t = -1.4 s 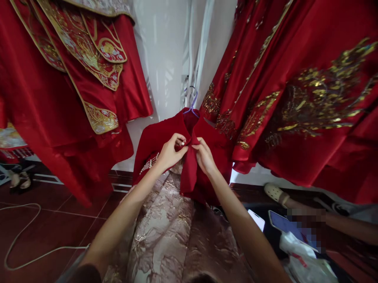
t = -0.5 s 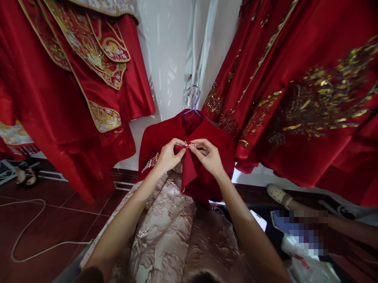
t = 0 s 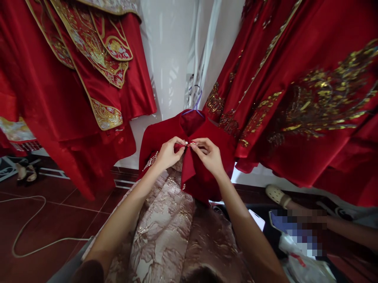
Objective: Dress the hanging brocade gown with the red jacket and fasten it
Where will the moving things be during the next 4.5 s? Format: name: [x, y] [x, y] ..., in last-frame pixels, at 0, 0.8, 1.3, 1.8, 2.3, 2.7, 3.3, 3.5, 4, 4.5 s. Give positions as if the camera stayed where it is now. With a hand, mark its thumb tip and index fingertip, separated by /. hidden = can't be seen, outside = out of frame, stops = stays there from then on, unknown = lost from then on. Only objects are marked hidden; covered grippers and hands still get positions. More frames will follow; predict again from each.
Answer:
left hand: [184, 149]/[186, 146] [189, 150]/[187, 150] [189, 152]/[191, 150] [160, 170]/[160, 166] [169, 177]/[169, 167] [155, 176]/[153, 175] unknown
right hand: [193, 146]/[193, 143] [192, 147]/[190, 141] [190, 149]/[191, 142] [192, 169]/[194, 163] [199, 163]/[199, 160] [197, 163]/[197, 160] [198, 153]/[198, 151] [198, 153]/[197, 150] [188, 162]/[192, 161] [182, 165]/[178, 163]

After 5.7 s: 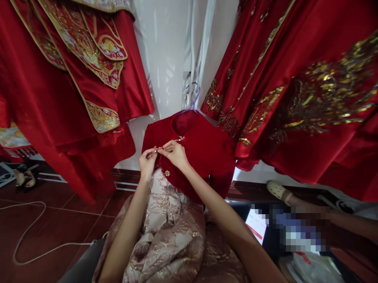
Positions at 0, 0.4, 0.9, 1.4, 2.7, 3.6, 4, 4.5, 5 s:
left hand: [157, 154]/[156, 150] [159, 152]/[157, 149] [158, 153]/[158, 150] [156, 169]/[154, 165] [180, 181]/[180, 177] [155, 185]/[154, 173] [155, 150]/[156, 147] [148, 156]/[150, 151] [166, 203]/[170, 201]
right hand: [158, 150]/[165, 149] [161, 151]/[163, 151] [162, 150]/[162, 151] [167, 171]/[169, 168] [188, 176]/[182, 175] [179, 178]/[175, 165] [175, 168]/[175, 153] [181, 165]/[178, 152] [182, 172]/[179, 160]

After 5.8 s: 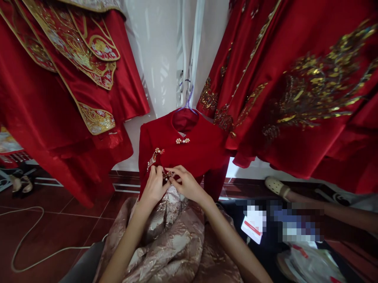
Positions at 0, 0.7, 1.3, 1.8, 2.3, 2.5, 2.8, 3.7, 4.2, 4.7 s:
left hand: [169, 181]/[165, 175] [166, 180]/[165, 178] [167, 179]/[167, 177] [165, 179]/[166, 177] [163, 181]/[162, 177] [166, 181]/[165, 179] [167, 179]/[165, 178] [164, 181]/[164, 180] [170, 181]/[169, 182] [162, 153]/[165, 156]
right hand: [172, 180]/[165, 171] [171, 179]/[169, 172] [169, 176]/[168, 172] [168, 177]/[166, 172] [179, 190]/[179, 174] [178, 190]/[179, 182] [174, 179]/[173, 175] [170, 180]/[168, 175] [170, 185]/[170, 176] [185, 173]/[183, 173]

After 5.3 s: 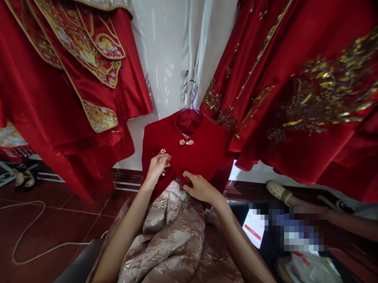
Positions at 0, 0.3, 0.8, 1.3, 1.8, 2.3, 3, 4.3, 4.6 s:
red jacket with flower clasps: [188, 154] [188, 156] [190, 156] [189, 157] [191, 125] [194, 132] [140, 173] stops
pale pink brocade gown: [174, 232] [174, 232] [174, 232] [174, 232] [174, 232] [174, 232] [167, 206] [166, 210] [166, 210]
left hand: [170, 154]/[170, 158] [187, 146]/[187, 143] [189, 145]/[189, 145] [185, 136]/[186, 133] unknown
right hand: [186, 186]/[182, 181] [195, 189]/[186, 179] [192, 191]/[186, 182] [193, 151]/[193, 148] [198, 137]/[212, 138] [224, 129]/[225, 142] [234, 138]/[232, 136] [242, 151]/[241, 149] [241, 145]/[240, 143]

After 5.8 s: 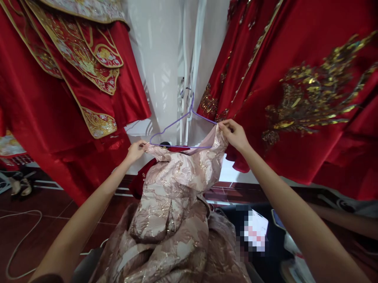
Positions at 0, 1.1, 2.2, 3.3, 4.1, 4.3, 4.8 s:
red jacket with flower clasps: [139, 181] [139, 181] [141, 177] [156, 144] [164, 142] [173, 135] [186, 135]
left hand: [150, 146]/[149, 147] [148, 142]/[148, 144] [143, 169]/[144, 170] [172, 128]/[170, 129] [171, 134]/[170, 134] stops
right hand: [221, 125]/[219, 126] [220, 125]/[219, 127] [217, 125]/[218, 128] [196, 134]/[200, 131] unknown

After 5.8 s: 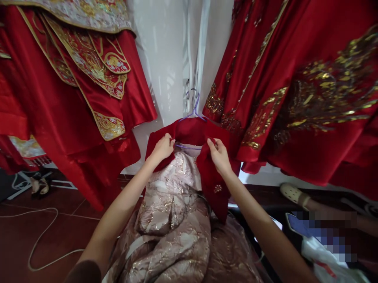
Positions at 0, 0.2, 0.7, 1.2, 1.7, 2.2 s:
red jacket with flower clasps: [192, 137] [194, 154] [195, 159] stops
left hand: [175, 140]/[173, 140] [190, 141]/[188, 141] [190, 154]/[187, 147] [192, 156]/[192, 156] [190, 159]/[186, 151] [188, 153]/[185, 150]
right hand: [209, 140]/[208, 143] [199, 144]/[199, 146] [200, 149]/[197, 148] [196, 155]/[195, 151] [196, 155]/[197, 151] [195, 152]/[194, 149]

